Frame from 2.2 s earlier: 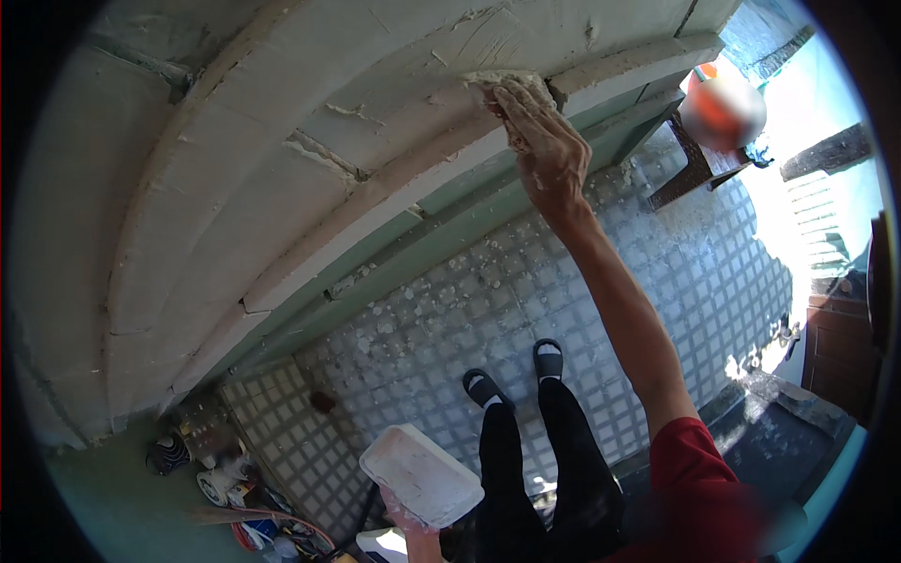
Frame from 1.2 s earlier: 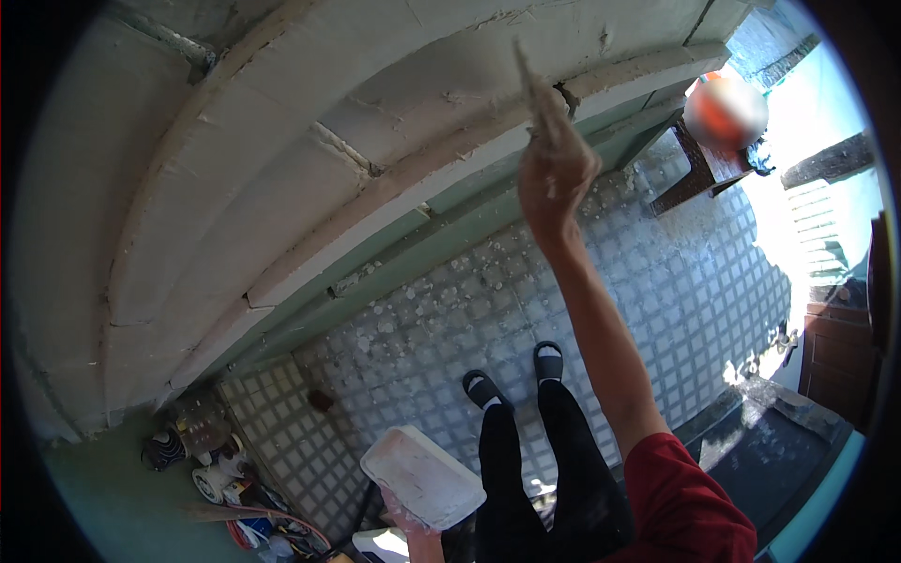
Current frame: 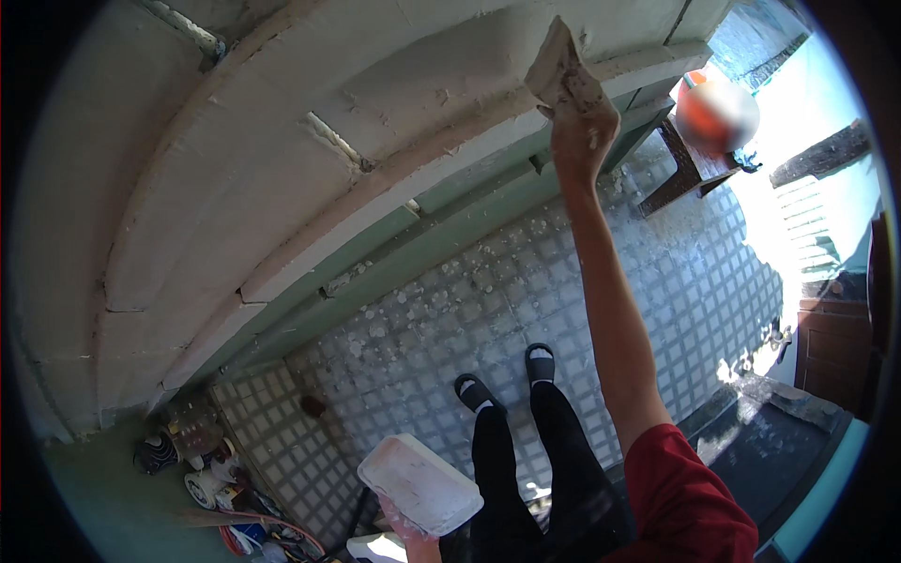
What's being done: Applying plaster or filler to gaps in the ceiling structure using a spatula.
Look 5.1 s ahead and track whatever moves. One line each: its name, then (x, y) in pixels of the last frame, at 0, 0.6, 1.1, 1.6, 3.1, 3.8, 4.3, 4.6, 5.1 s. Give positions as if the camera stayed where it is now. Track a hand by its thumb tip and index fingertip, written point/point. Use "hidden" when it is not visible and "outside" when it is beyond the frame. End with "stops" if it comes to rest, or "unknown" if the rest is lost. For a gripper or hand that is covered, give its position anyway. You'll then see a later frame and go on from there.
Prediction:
plaster-covered spatula: (562, 73) (441, 85) (472, 71) (401, 101) (556, 70) (451, 110) (535, 60) (441, 83) (548, 48)
white rectangular plastic tray: (420, 484) (414, 481) (411, 486) (411, 494) (410, 481) (388, 477) (396, 479) (390, 475) (397, 477)
left hand: (374, 490)/(390, 462) (368, 484)/(386, 456) (366, 489)/(382, 463) (367, 503)/(379, 479) (363, 488)/(382, 461) (344, 478)/(362, 454) (348, 483)/(364, 458) (344, 477)/(364, 451) (352, 481)/(367, 455)
right hand: (547, 107)/(561, 85) (471, 126)/(441, 81) (483, 99)/(470, 52) (417, 141)/(375, 111) (560, 91)/(560, 80) (484, 133)/(461, 98) (532, 85)/(553, 84) (458, 114)/(443, 79) (545, 89)/(548, 48)

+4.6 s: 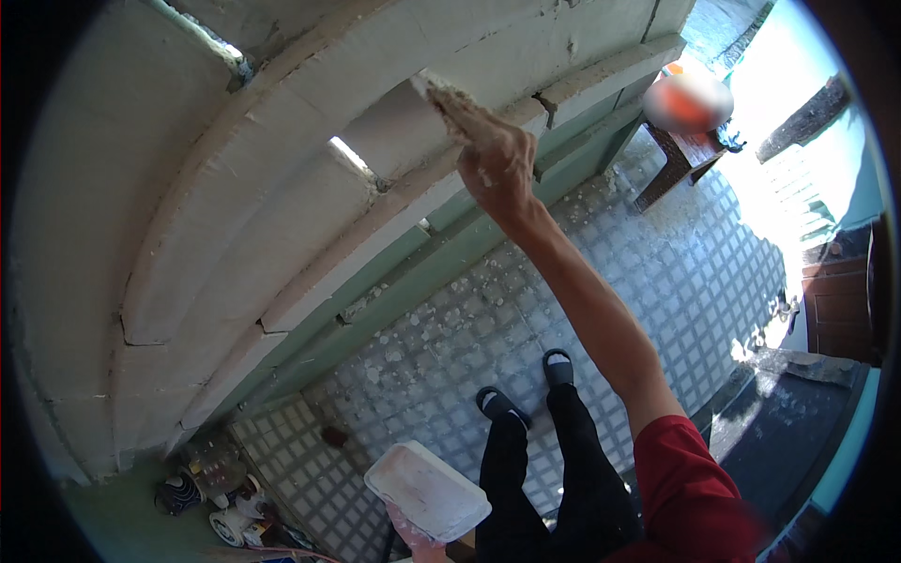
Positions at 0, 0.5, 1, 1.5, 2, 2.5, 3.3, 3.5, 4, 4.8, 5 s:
plaster-covered spatula: (446, 101) (538, 60) (568, 63) (458, 114) (512, 64) (555, 41) (511, 91) (458, 141) (494, 98) (421, 156) (386, 187)
white rectangular plastic tray: (428, 491) (436, 492) (444, 491) (444, 491) (458, 487) (460, 490) (468, 495) (469, 494) (481, 500) (467, 504) (465, 508)
left hand: (382, 498)/(399, 471) (391, 501)/(403, 474) (396, 501)/(409, 473) (398, 501)/(412, 470) (408, 497)/(425, 465) (412, 501)/(425, 470) (420, 509)/(432, 478) (422, 508)/(433, 476) (433, 518)/(440, 486) (421, 524)/(427, 493) (419, 527)/(428, 492)
right hand: (464, 129)/(448, 97) (540, 98)/(538, 59) (568, 98)/(565, 59) (499, 134)/(483, 99) (527, 109)/(516, 61) (566, 73)/(567, 43) (519, 125)/(510, 96) (477, 173)/(458, 134) (500, 141)/(488, 95) (441, 198)/(421, 149) (430, 220)/(409, 187)

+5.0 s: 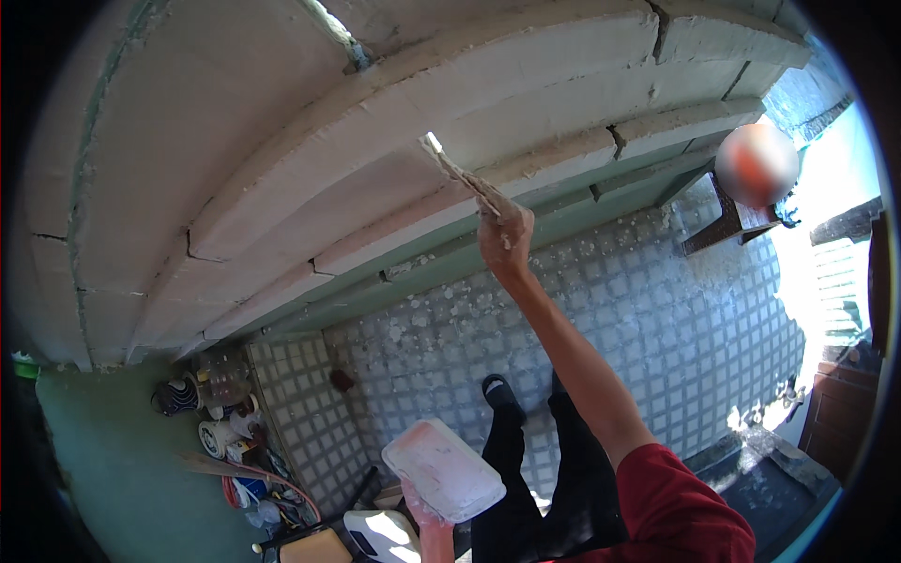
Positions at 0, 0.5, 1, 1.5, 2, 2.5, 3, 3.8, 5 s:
plaster-covered spatula: (459, 173) (502, 371) (349, 555) (280, 545) outside (259, 482) (212, 489) (366, 491) (421, 182)
white rectangular plastic tray: (443, 470) (430, 461) (324, 493) (244, 485) (253, 502) (252, 489) (288, 493) (304, 430) (353, 454)
left hand: (398, 475)/(416, 447) (376, 473)/(406, 447) (265, 475)/(307, 454) (199, 460)/(237, 448) (199, 467)/(240, 454) (190, 461)/(231, 433) (226, 469)/(263, 431) (245, 415)/(275, 391) (319, 458)/(333, 442)
right hand: (490, 211)/(478, 179) (571, 410)/(543, 359) outside/(346, 562) outside outside (296, 562)/(270, 526) (160, 477)/(143, 377) (343, 484)/(340, 449) (429, 206)/(435, 184)

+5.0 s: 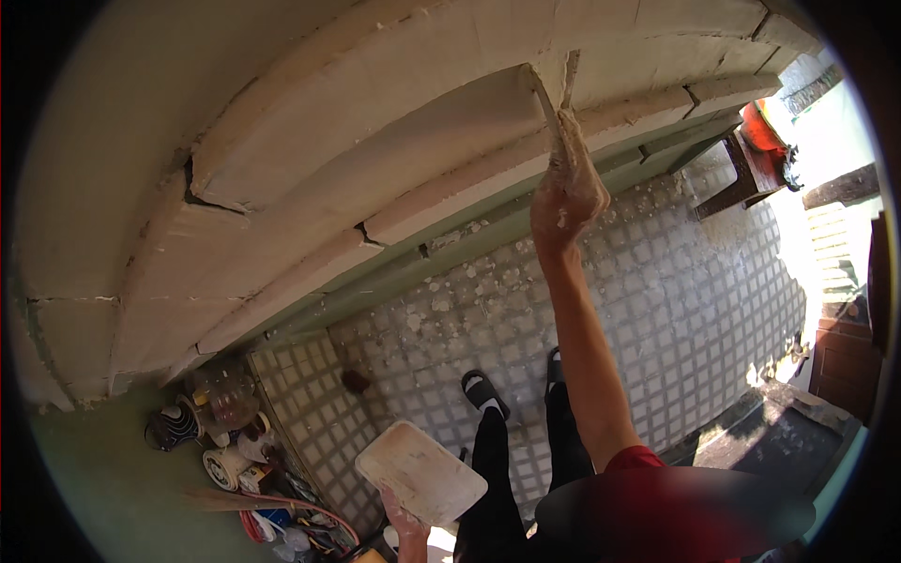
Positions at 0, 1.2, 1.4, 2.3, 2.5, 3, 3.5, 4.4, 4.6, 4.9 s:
plaster-covered spatula: (550, 115) (402, 154) (346, 194) (566, 109) (554, 106) (415, 168) (414, 170) (522, 125) (564, 114) (451, 136)
white rectangular plastic tray: (421, 473) (399, 495) (389, 497) (423, 494) (422, 493) (419, 490) (417, 493) (391, 490) (398, 491) (411, 498)
left hand: (381, 487)/(390, 463) (365, 512)/(371, 491) (348, 515)/(356, 490) (382, 507)/(392, 482) unknown
right hand: (563, 144)/(566, 120) (377, 205)/(387, 167) (333, 244)/(331, 199) (555, 153)/(559, 143) (544, 152)/(557, 107) (439, 195)/(436, 149) (433, 200)/(421, 161) (521, 161)/(519, 140) (535, 150)/(545, 108) (446, 178)/(455, 128)

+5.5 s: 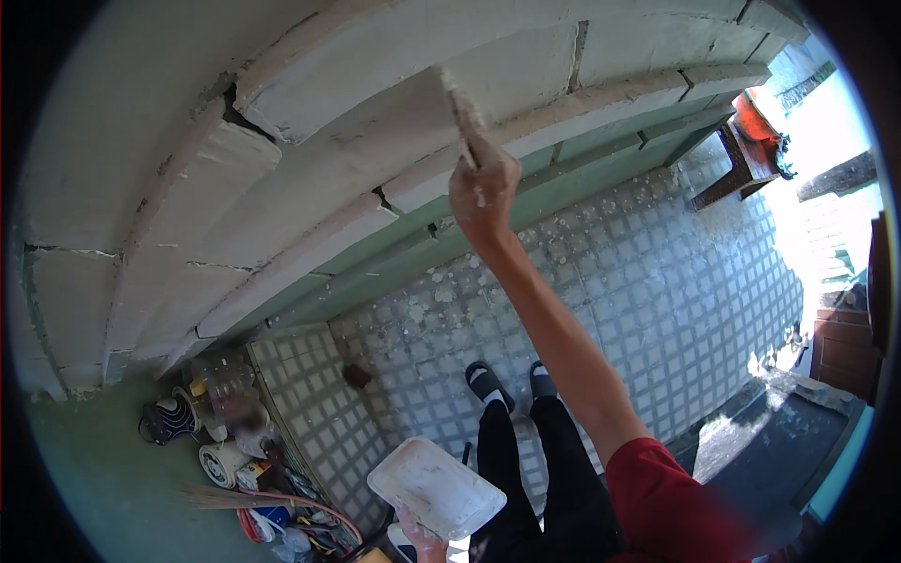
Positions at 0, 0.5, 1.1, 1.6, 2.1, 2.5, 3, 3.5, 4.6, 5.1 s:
plaster-covered spatula: (462, 110) (422, 124) (468, 100) (439, 122) (400, 150) (435, 125) (507, 92) (528, 83) (467, 97) (493, 92)
white rectangular plastic tray: (436, 488) (438, 493) (447, 499) (438, 506) (419, 507) (414, 505) (411, 499) (415, 498) (433, 499) (433, 507)
left hand: (392, 505)/(402, 480) (396, 510)/(406, 485) (405, 515)/(416, 490) (396, 520)/(406, 495) (378, 521)/(391, 498) (374, 516)/(388, 494) (368, 511)/(382, 487) (376, 506)/(381, 483) (407, 513)/(398, 493) (396, 519)/(406, 504)
right hand: (469, 154)/(469, 108) (435, 147)/(423, 127) (474, 150)/(470, 100) (456, 160)/(439, 118) (422, 176)/(395, 137) (452, 159)/(445, 121) (499, 124)/(501, 99) (528, 115)/(530, 91) (463, 130)/(455, 80) (497, 127)/(508, 93)

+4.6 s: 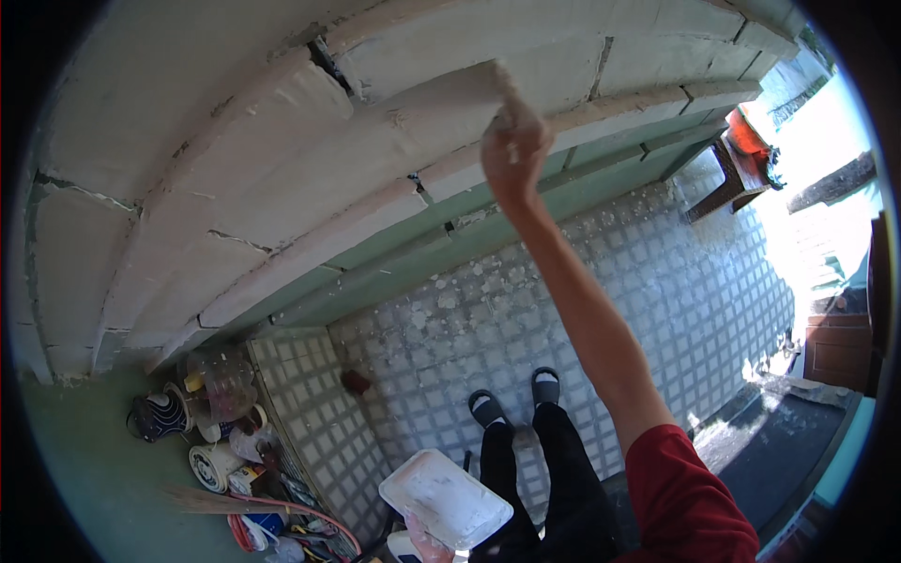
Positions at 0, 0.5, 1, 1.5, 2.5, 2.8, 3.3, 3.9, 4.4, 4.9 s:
plaster-covered spatula: (507, 91) (529, 89) (455, 123) (420, 158) (410, 145) (576, 72) (588, 77) (584, 71) (584, 74) (569, 71)
left hand: (419, 514)/(408, 495) (406, 522)/(414, 506) (418, 527)/(400, 508) (402, 524)/(412, 505) (415, 530)/(407, 506) (430, 532)/(410, 510) (408, 526)/(406, 508) (431, 535)/(409, 517) (440, 526)/(410, 514) (429, 531)/(410, 516)
right hand: (501, 121)/(498, 76) (531, 121)/(542, 91) (459, 162)/(448, 118) (444, 180)/(423, 144) (443, 170)/(420, 130) (570, 107)/(577, 77) (562, 106)/(560, 88) (561, 102)/(556, 89) (563, 108)/(567, 69) (554, 101)/(547, 59)

